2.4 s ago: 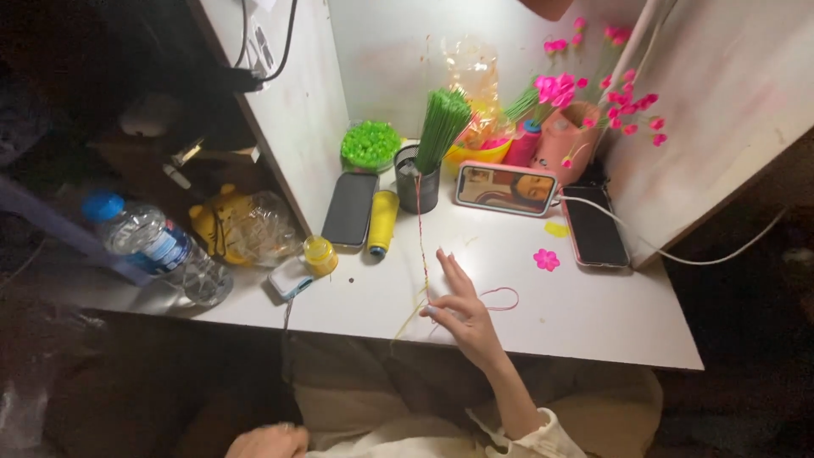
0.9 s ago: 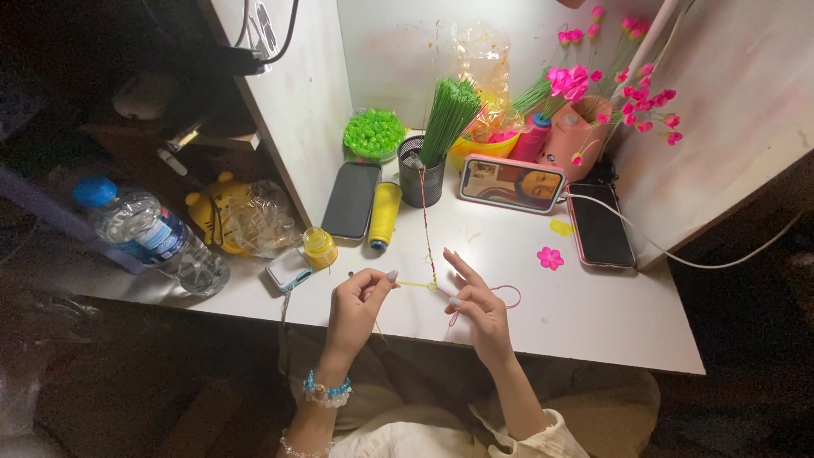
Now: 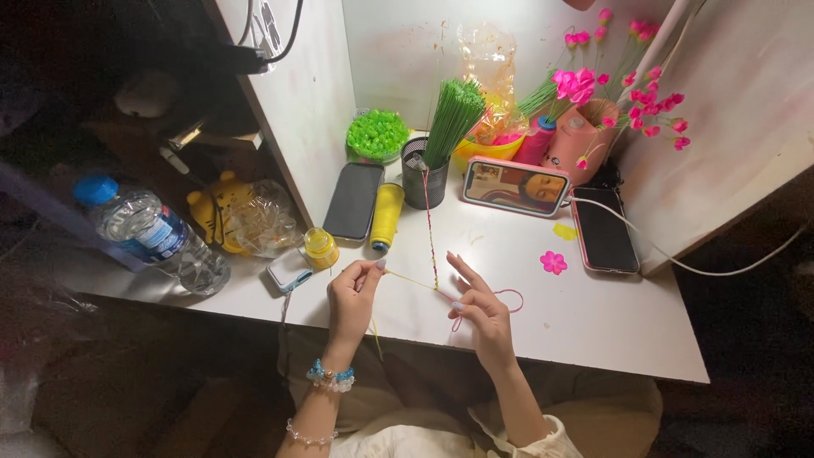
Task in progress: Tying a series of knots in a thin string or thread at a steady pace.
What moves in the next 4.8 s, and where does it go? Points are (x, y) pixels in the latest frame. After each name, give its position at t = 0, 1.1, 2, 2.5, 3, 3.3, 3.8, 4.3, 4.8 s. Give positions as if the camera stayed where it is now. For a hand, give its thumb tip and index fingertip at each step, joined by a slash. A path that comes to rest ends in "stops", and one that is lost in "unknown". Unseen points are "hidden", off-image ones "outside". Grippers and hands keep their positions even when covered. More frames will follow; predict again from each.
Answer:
left hand: (379, 262)/(385, 271) (428, 279)/(435, 281) (439, 288)/(442, 297) (435, 307)/(436, 309) (434, 301)/(435, 304) (434, 298)/(435, 303) (425, 295)/(426, 296) (383, 294)/(395, 319) (433, 302)/(445, 284)
right hand: (454, 301)/(445, 318) (452, 313)/(449, 334) (447, 313)/(443, 331) (448, 308)/(444, 323) (447, 304)/(447, 318) (443, 318)/(443, 327) (443, 308)/(442, 325) (444, 301)/(436, 310) (434, 310)/(427, 316)

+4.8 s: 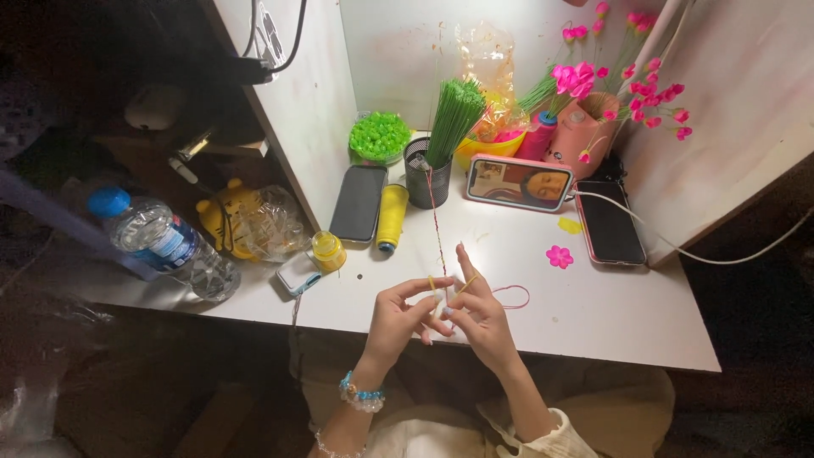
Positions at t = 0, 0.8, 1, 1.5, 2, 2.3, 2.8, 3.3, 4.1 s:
pink and yellow knotted thread: (445, 274) (435, 282) (438, 288) (440, 290) (446, 291) (438, 285) (437, 284) (442, 291) (441, 279)
left hand: (439, 301)/(450, 282) (429, 299)/(423, 281) (413, 301)/(405, 285) (360, 320)/(341, 295) (439, 315)/(436, 279) (426, 298)/(426, 274) (426, 318)/(427, 295) (429, 308)/(430, 293) (445, 296)/(448, 297)

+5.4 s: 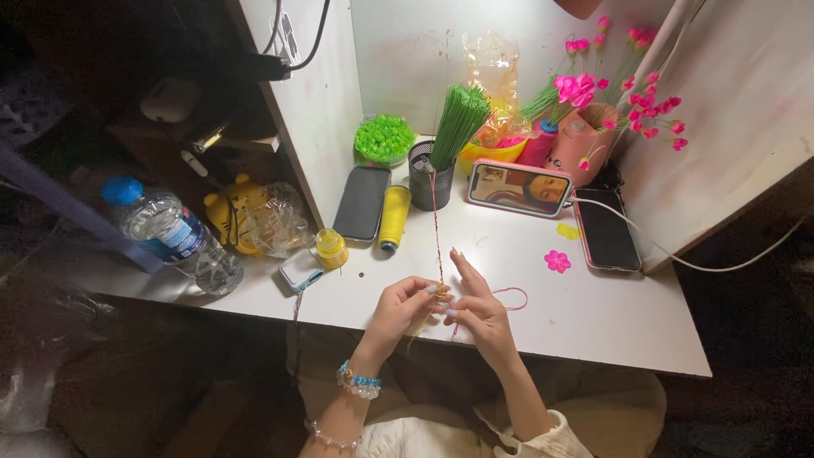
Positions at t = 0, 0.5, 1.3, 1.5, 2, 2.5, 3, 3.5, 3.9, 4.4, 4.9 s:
left hand: (437, 290)/(443, 287) (444, 305)/(441, 278) (434, 285)/(430, 270) (427, 283)/(423, 268) (413, 278)/(407, 263) (415, 284)/(413, 263) (452, 276)/(444, 260) (441, 279)/(438, 265) (430, 309)/(437, 309) (422, 275)/(430, 287) (412, 276)/(424, 293)

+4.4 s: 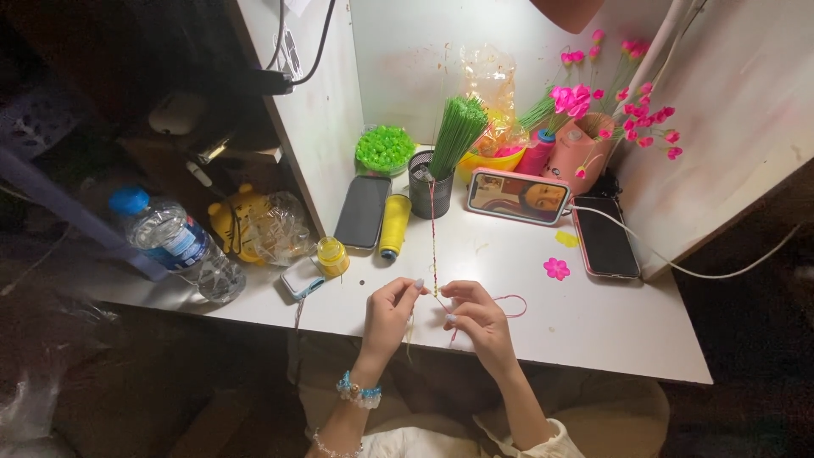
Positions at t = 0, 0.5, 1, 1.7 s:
left hand: (419, 282)/(428, 294) (410, 282)/(422, 300) (409, 277)/(420, 293) (407, 302)/(422, 293)

